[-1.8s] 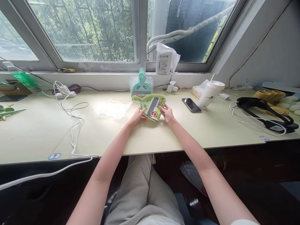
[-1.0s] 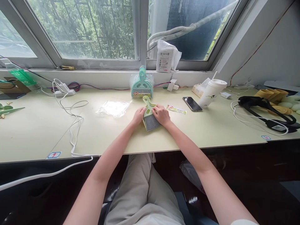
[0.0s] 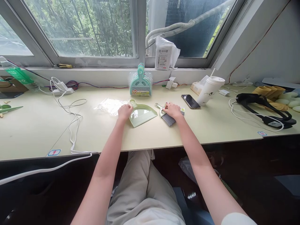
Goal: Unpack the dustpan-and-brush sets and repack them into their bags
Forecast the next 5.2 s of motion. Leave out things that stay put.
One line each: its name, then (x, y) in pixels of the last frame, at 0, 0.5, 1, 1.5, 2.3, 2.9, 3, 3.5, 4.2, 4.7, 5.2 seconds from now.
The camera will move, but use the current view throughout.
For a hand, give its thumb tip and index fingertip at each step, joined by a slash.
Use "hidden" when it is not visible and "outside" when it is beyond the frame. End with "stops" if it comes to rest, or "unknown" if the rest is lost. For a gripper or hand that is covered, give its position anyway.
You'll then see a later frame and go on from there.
light green dustpan: (142, 114) (150, 112) (156, 112) (157, 112) (157, 111) (155, 111) (154, 110) (141, 102) (146, 105) (148, 102) (147, 102)
small green brush with grey bristles: (166, 116) (164, 113) (158, 113) (158, 112) (158, 111) (156, 112) (155, 111) (141, 103) (146, 105) (148, 103) (147, 103)
colorful paper label strip: (181, 109) (181, 109) (181, 109) (181, 109) (181, 109) (181, 109) (181, 109) (176, 108) (164, 102) (152, 106) (151, 106)
left hand: (132, 107)/(131, 111) (142, 110)/(140, 117) (141, 113)/(146, 108) (145, 113)/(149, 111) (146, 113)/(149, 115) (148, 105)/(145, 95) (154, 108)/(153, 100) (137, 104)/(136, 101) (143, 106)/(141, 103) (147, 106)/(143, 102) (146, 108)/(142, 102)
right hand: (163, 108)/(165, 109) (161, 107)/(162, 106) (153, 112)/(153, 111) (154, 111)/(152, 110) (155, 112)/(154, 111) (153, 106)/(155, 105) (153, 104)/(155, 104) (169, 106)/(172, 104) (166, 100)/(165, 104) (148, 108)/(150, 100) (151, 105)/(151, 99)

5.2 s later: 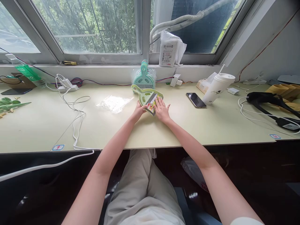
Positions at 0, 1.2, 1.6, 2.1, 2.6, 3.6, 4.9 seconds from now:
clear plastic bag: (114, 104) (114, 104) (114, 104) (114, 104) (116, 102) (124, 100) (135, 84)
left hand: (148, 106)/(145, 100) (147, 106)/(145, 97) (146, 105)/(145, 97) (147, 106)/(147, 97) (126, 108)/(129, 106) (128, 109)/(130, 102) (131, 93)/(128, 90)
right hand: (154, 103)/(154, 97) (157, 103)/(156, 101) (156, 104)/(156, 102) (157, 104)/(157, 102) (158, 104)/(159, 101) (157, 108)/(157, 105) (157, 102)/(159, 99)

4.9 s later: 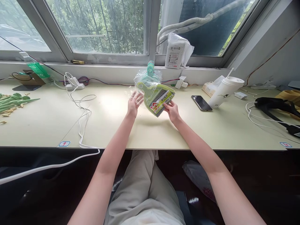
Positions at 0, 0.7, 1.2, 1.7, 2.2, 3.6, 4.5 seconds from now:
light green dustpan: (157, 97) (155, 101) (157, 99) (159, 95) (160, 94) (149, 100) (152, 102)
small green brush with grey bristles: (157, 98) (156, 101) (157, 100) (160, 96) (160, 95) (149, 100) (152, 103)
colorful paper label strip: (161, 101) (160, 104) (160, 103) (165, 101) (163, 99) (151, 103) (153, 108)
clear plastic bag: (142, 84) (140, 86) (144, 90) (154, 88) (158, 89) (148, 100) (151, 103)
left hand: (137, 94)/(134, 90) (134, 96)/(134, 92) (147, 100)/(147, 96) (155, 106)/(157, 103) (161, 109)/(163, 107) (141, 105)/(144, 101) (145, 110)/(149, 111)

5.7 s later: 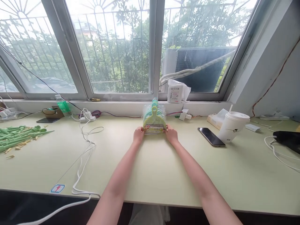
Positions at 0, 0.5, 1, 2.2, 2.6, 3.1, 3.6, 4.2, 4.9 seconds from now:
light green dustpan: (154, 123) (153, 117) (153, 118) (150, 139) (153, 140) (155, 136) (161, 138) (169, 135) (170, 136)
small green brush with grey bristles: (154, 124) (153, 118) (153, 119) (150, 140) (153, 140) (155, 136) (162, 138) (170, 136) (171, 137)
colorful paper label strip: (154, 130) (153, 123) (153, 123) (150, 147) (154, 146) (158, 140) (166, 141) (174, 138) (174, 139)
clear plastic bag: (154, 123) (153, 117) (153, 118) (150, 140) (153, 141) (154, 137) (158, 142) (145, 137) (130, 133)
left hand: (146, 130)/(145, 132) (145, 123)/(144, 124) (137, 124)/(138, 123) (136, 129)/(141, 130) (146, 136)/(144, 134) (144, 135)/(147, 133) (150, 143)/(148, 137) (135, 138)/(133, 133) (145, 137)/(145, 129)
right hand: (164, 130)/(165, 127) (162, 124)/(164, 123) (165, 122)/(167, 122) (164, 140)/(164, 145) (168, 139)/(166, 140) (163, 141)/(164, 141) (167, 141)/(170, 136) (176, 138)/(178, 134) (177, 139)/(179, 135)

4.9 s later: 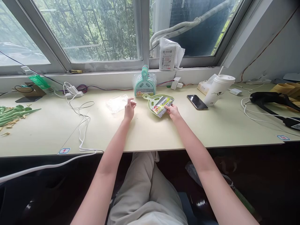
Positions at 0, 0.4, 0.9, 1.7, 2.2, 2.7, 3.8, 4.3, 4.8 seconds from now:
light green dustpan: (159, 104) (155, 105) (152, 103) (152, 104) (152, 103) (152, 103) (147, 107) (150, 115) (145, 111)
small green brush with grey bristles: (159, 105) (155, 105) (153, 104) (153, 104) (152, 103) (152, 103) (147, 108) (150, 116) (170, 105)
colorful paper label strip: (163, 106) (158, 106) (156, 106) (156, 106) (156, 106) (156, 106) (183, 108) (183, 104) (183, 104)
left hand: (135, 107)/(134, 100) (140, 110)/(138, 105) (147, 111)/(145, 104) (146, 110)/(145, 104) (146, 109)/(143, 103) (146, 110)/(144, 103) (138, 103)/(140, 106) (148, 105)/(149, 110) (138, 104)/(137, 110)
right hand: (165, 106)/(167, 103) (161, 106)/(163, 102) (158, 106)/(161, 103) (158, 107)/(161, 103) (158, 107)/(160, 103) (159, 107)/(160, 103) (177, 102)/(171, 101) (153, 107)/(154, 109) (169, 98)/(164, 100)

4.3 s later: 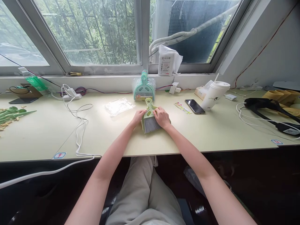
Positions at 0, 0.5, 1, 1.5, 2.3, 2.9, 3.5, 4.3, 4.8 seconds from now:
light green dustpan: (150, 119) (144, 114) (145, 118) (145, 118) (159, 120) (160, 119) (160, 118) (159, 119) (157, 117)
small green brush with grey bristles: (150, 119) (169, 109) (171, 120) (171, 120) (160, 120) (161, 118) (161, 117) (160, 119) (158, 117)
left hand: (148, 109)/(149, 114) (138, 107)/(136, 113) (137, 111)/(135, 113) (136, 111)/(134, 115) (145, 115)/(148, 110) (144, 116)/(148, 116) (144, 117)/(147, 118) (143, 111)/(147, 110) (146, 107)/(144, 99)
right hand: (153, 111)/(153, 113) (168, 102)/(163, 104) (169, 111)/(169, 113) (167, 116)/(169, 115) (154, 116)/(156, 116) (154, 117)/(155, 116) (156, 116)/(155, 116) (154, 115)/(154, 114) (155, 110)/(155, 110)

